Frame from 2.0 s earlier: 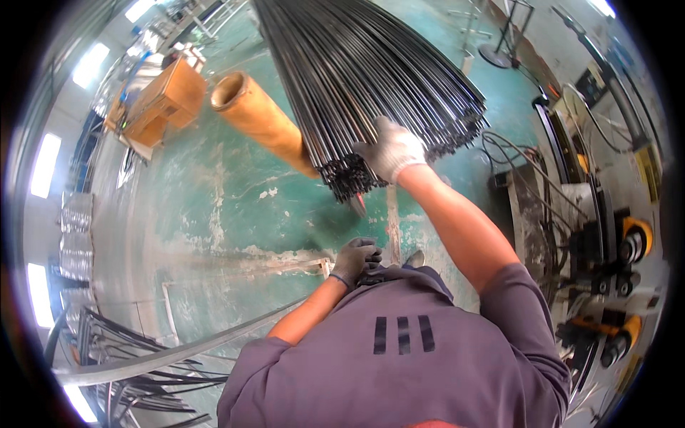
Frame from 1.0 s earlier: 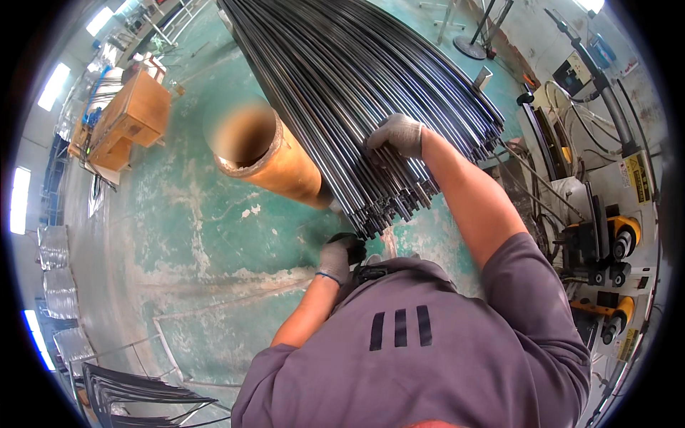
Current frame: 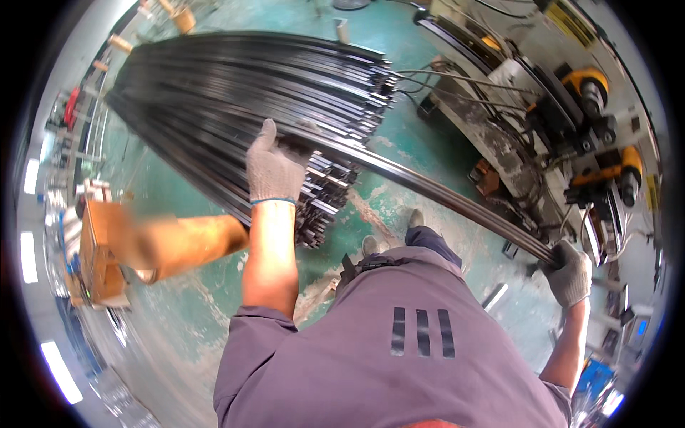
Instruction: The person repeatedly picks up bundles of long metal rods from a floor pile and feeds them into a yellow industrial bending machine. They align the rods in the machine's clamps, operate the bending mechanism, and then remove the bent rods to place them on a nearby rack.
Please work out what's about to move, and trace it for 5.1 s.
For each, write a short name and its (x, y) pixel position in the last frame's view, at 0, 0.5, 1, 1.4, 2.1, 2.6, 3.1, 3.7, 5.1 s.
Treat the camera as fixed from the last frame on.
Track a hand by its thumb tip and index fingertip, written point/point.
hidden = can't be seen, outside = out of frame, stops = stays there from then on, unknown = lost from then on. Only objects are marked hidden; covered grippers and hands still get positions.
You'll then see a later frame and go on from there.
bundle of dark metal rods: (284, 131) (449, 167) (552, 152) (566, 136) (580, 139) (585, 142) (579, 150) (568, 125) (581, 143)
left hand: (279, 125)/(297, 122) (392, 64)/(393, 65) (513, 63)/(518, 69) (467, 23)/(474, 32) (471, 22)/(479, 28) (462, 14)/(469, 20) (496, 42)/(498, 48) (430, 2)/(441, 9) (371, 3)/(376, 15)
right hand: (548, 262)/(555, 254) (573, 290)/(575, 283) (578, 225)/(575, 220) (601, 209)/(591, 205) (601, 175)/(596, 178) (602, 178)/(598, 178) (598, 180)/(594, 181) (603, 217)/(595, 203) (526, 228)/(520, 227)

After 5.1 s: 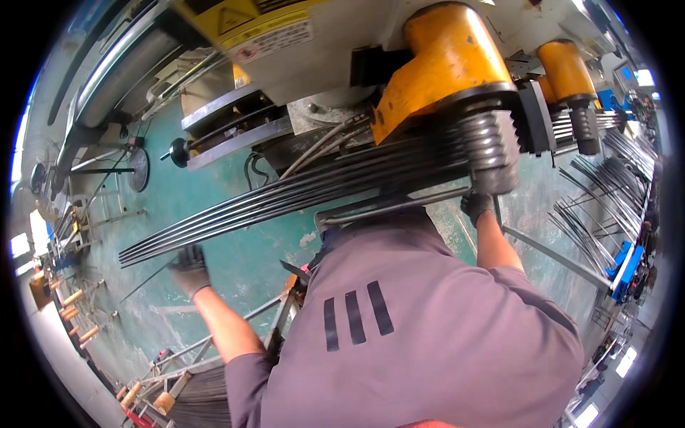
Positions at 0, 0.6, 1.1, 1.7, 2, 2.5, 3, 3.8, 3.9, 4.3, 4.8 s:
bundle of dark metal rods: (471, 152) (471, 152) (471, 152) (509, 130) (533, 143) (540, 140) (538, 134) (539, 135) (539, 135) (547, 139) (539, 144)
left hand: (168, 264)/(179, 250) (271, 208)/(276, 201) (266, 202)/(274, 194) (179, 223)/(198, 186) (83, 215)/(112, 159) unknown
right hand: (474, 182)/(469, 188) (465, 178)/(463, 185) (481, 200)/(478, 202) (541, 100)/(532, 97) (534, 98)/(529, 96) (526, 94)/(519, 88) (530, 96)/(523, 89) (531, 97)/(523, 88) (531, 97)/(523, 89) (532, 97)/(526, 97) (521, 104)/(515, 102)

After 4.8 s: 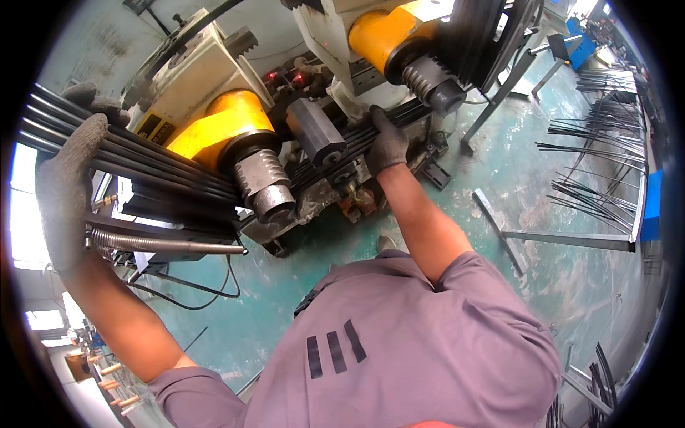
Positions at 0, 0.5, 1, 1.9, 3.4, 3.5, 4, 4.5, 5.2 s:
bundle of dark metal rods: (347, 143) (343, 146) (340, 148) (545, 252) hidden hidden hidden hidden hidden
left hand: (93, 120)/(102, 110) (94, 138)/(92, 117) (84, 148)/(91, 146) (291, 318)/(302, 300) (406, 377)/(400, 372) (393, 394)/(388, 391) (406, 404)/(403, 400) (388, 416)/(384, 411) outside
right hand: (379, 109)/(372, 111) (373, 113)/(367, 113) (370, 115)/(362, 118) (578, 226)/(571, 224) (393, 344)/(384, 332) (361, 406)/(345, 397) outside outside outside

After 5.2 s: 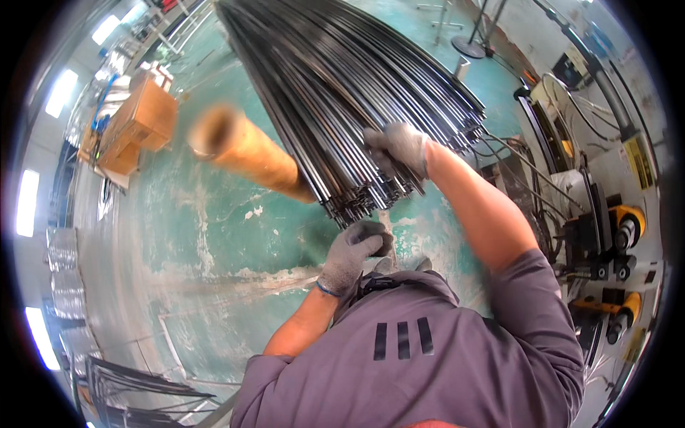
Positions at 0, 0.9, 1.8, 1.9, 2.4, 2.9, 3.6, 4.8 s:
bundle of dark metal rods: (326, 80) (463, 216) (561, 288) (563, 290) (587, 272) (589, 267) (594, 268) (593, 272)
left hand: (378, 237)/(382, 231) (454, 152)/(460, 161) (586, 217)/(584, 220) (589, 223)/(587, 226) (572, 113)/(570, 123) (563, 128)/(564, 141) (557, 112)/(560, 122) (562, 120)/(565, 129)
right hand: (368, 142)/(379, 158) (537, 394)/(540, 390) (550, 369)/(551, 360) (552, 359)/(554, 352) (578, 351)/(574, 342) (602, 300)/(598, 299) (601, 302)/(595, 303) (576, 309)/(578, 305)

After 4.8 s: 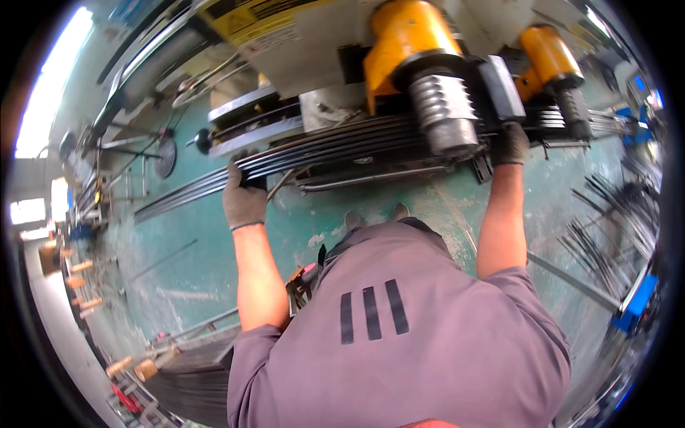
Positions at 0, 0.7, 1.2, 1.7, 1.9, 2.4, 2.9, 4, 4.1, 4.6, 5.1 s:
bundle of dark metal rods: (466, 126) (424, 125) (432, 126) (476, 133) (482, 134) (472, 123) (472, 123) (496, 111) (502, 111) (526, 118) (523, 115)
left hand: (227, 166)/(239, 153) (146, 216)/(150, 203) (146, 210)/(145, 207) (137, 215)/(142, 206) (133, 219)/(138, 211) (192, 228)/(205, 221) (298, 202)/(300, 200) (192, 173)/(213, 146) (171, 171)/(191, 140) (94, 33)/(131, 18) unknown
right hand: (498, 126)/(495, 121) (533, 167)/(517, 162) (516, 238)/(515, 228) (518, 236)/(513, 231) (519, 233)/(509, 235) (484, 217)/(480, 220) (472, 186)/(469, 194) (528, 93)/(519, 88) (523, 90)/(516, 86) stops

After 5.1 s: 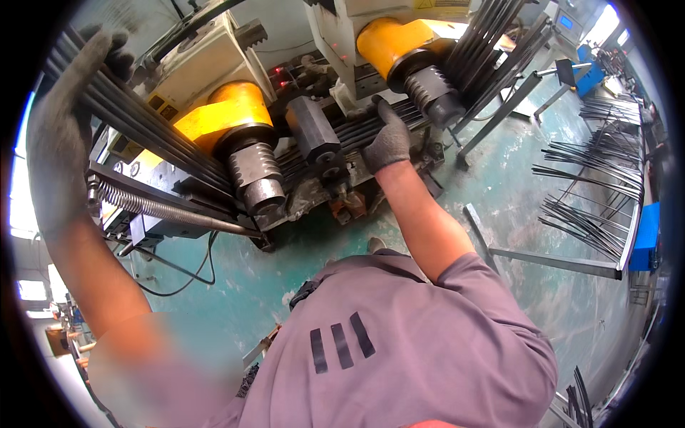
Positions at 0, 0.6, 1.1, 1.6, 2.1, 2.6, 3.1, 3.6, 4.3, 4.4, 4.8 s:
bundle of dark metal rods: (342, 137) (342, 136) (342, 137) (341, 137) (341, 147) (352, 138) (356, 142) (476, 210) (614, 286) (606, 274) (624, 248)
left hand: (79, 71)/(99, 42) (78, 56)/(99, 39) (84, 51)/(98, 37) (71, 57)/(88, 36) (70, 101)/(90, 86) (62, 132)/(78, 103) (76, 99)/(89, 92) (59, 266)/(55, 236) (458, 279)/(465, 274) (470, 275)/(472, 271) (507, 271)/(500, 263)
right hand: (384, 101)/(374, 105) (383, 101)/(375, 104) (384, 101)/(375, 106) (383, 103)/(374, 106) (377, 118)/(371, 116) (372, 122)/(365, 119) (368, 122)/(364, 119) (445, 173)/(434, 173) (626, 266)/(623, 268) (623, 256)/(620, 261) (625, 228)/(628, 223)

